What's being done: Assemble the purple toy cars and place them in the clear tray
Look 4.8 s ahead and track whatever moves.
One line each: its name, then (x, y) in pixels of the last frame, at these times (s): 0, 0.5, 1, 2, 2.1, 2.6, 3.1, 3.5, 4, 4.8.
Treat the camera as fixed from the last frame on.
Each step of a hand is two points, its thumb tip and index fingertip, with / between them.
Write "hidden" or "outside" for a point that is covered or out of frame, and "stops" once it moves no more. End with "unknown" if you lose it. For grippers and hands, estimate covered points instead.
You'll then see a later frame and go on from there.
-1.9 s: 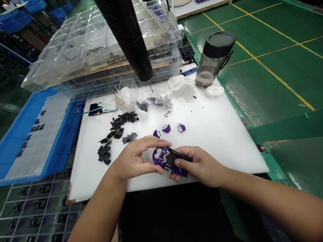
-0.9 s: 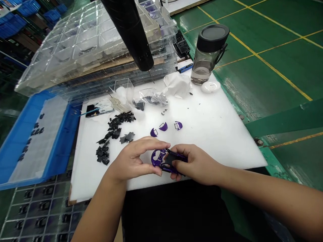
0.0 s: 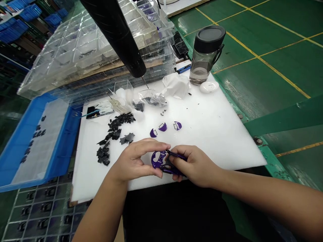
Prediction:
left hand: (164, 179)/(167, 147) (164, 181)/(167, 147) (164, 180)/(168, 148) (163, 181)/(165, 148) (163, 180)/(166, 147) (164, 182)/(167, 148) (163, 179)/(165, 145) (162, 178)/(163, 146) (161, 178)/(163, 146) (160, 170)/(161, 140)
right hand: (168, 156)/(170, 165) (167, 163)/(168, 165) (167, 163)/(169, 165) (169, 159)/(167, 165) stops

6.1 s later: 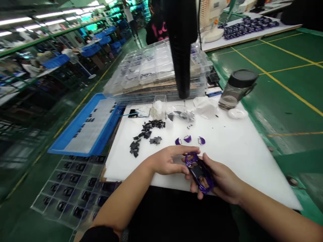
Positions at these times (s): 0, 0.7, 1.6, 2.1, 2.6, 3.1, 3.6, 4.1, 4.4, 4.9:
purple toy car body: (199, 173) (198, 166) (198, 167) (196, 165) (198, 165) (198, 167) (204, 177) (205, 178) (204, 178) (202, 176)
small black plastic insert: hidden (133, 153) (132, 159) (156, 153) (191, 149) (190, 150) hidden hidden hidden hidden
white glue squeeze bottle: (165, 109) (165, 109) (165, 109) (165, 109) (165, 109) (165, 109) (165, 109) (165, 109) (165, 109) (164, 131)
left hand: (192, 174)/(199, 150) (134, 155)/(134, 151) (134, 159)/(136, 153) (159, 153)/(156, 150) (192, 150)/(194, 148) (190, 151)/(190, 149) (193, 153)/(196, 153) (158, 136)/(157, 137) (168, 127)/(161, 120) (170, 132)/(172, 122)
right hand: (200, 152)/(185, 165) (198, 150)/(185, 156) (198, 150)/(185, 160) (197, 150)/(185, 159) (198, 150)/(188, 150) (198, 151)/(187, 152) (195, 156)/(187, 156) (195, 157)/(189, 159) stops

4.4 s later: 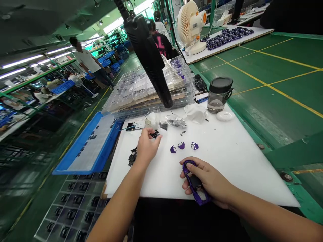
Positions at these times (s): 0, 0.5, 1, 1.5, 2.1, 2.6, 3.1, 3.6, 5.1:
purple toy car body: (196, 183) (195, 181) (192, 179) (191, 179) (192, 179) (192, 180) (192, 180) (191, 178) (194, 181)
white glue squeeze bottle: (157, 122) (156, 140) (154, 152) (163, 158) (164, 159) (165, 159) (150, 154) (159, 160) (122, 151)
left hand: (160, 137)/(154, 131) (158, 142)/(161, 132) (162, 156)/(163, 145) (173, 159)/(173, 151) (174, 160)/(174, 151) (174, 160)/(175, 151) (154, 154)/(162, 147) (168, 161)/(169, 152) (131, 148)/(124, 143)

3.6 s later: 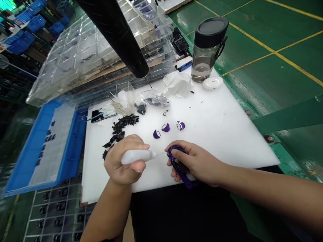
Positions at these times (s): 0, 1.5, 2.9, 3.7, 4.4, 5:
purple toy car body: (182, 167) (185, 169) (185, 169) (184, 167) (183, 167) (186, 172)
white glue squeeze bottle: (136, 157) (65, 162) (131, 135) (131, 133) (127, 131) (61, 93)
left hand: (146, 165)/(148, 146) (76, 158)/(66, 149) (155, 124)/(153, 125) (154, 126)/(152, 126) (147, 124)/(146, 124) (76, 83)/(79, 86)

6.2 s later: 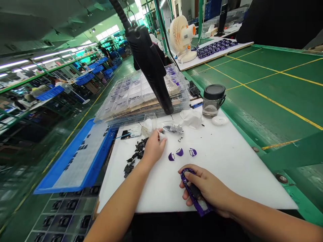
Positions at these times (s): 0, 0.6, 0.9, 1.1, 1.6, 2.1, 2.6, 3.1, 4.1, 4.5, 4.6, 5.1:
purple toy car body: (196, 192) (195, 191) (194, 190) (193, 189) (193, 187) (197, 186) (201, 181) (194, 180) (191, 182) (191, 183) (191, 184) (192, 187)
purple toy car hood piece: (172, 157) (172, 157) (171, 157) (168, 156) (168, 148) (169, 150) (171, 154) (176, 166) (180, 168) (180, 168) (180, 168) (181, 172)
left hand: (164, 139)/(162, 130) (164, 147)/(158, 138) (173, 159)/(173, 156) (171, 157)/(170, 157) (169, 150)/(173, 146) (172, 152)/(170, 148) (171, 153)/(171, 153) (176, 167)/(175, 162) (180, 165)/(180, 163) (181, 166)/(182, 165) (181, 167)/(183, 167) (184, 169)/(183, 169)
right hand: (184, 171)/(180, 174) (183, 171)/(179, 174) (182, 170)/(180, 174) (182, 169)/(180, 174) (182, 169)/(179, 174) (185, 166)/(181, 168) (188, 171)/(186, 165) (188, 162)/(176, 172) (186, 163)/(176, 174) (186, 164)/(176, 175) stops

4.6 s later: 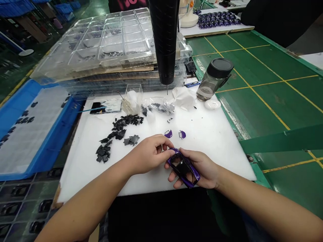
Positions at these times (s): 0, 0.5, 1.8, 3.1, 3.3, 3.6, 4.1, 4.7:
purple toy car hood piece: (172, 152) (173, 157) (173, 157) (176, 152) (177, 152) stops
thin blue brush: (93, 110) (93, 110) (88, 105) (143, 140) (145, 141) (147, 140) (145, 140) (144, 141)
left hand: (174, 151)/(174, 151) (177, 154)/(175, 153) (63, 104)/(68, 100) (153, 131)/(140, 133) (158, 130)/(145, 132) (163, 130)/(149, 132) (164, 131)/(149, 134) (164, 133)/(147, 137)
right hand: (178, 148)/(167, 160) (178, 150)/(168, 161) (178, 150)/(167, 161) (178, 148)/(170, 162) (179, 148)/(172, 164) (179, 148)/(172, 166) (179, 148)/(172, 161) (179, 149)/(172, 161)

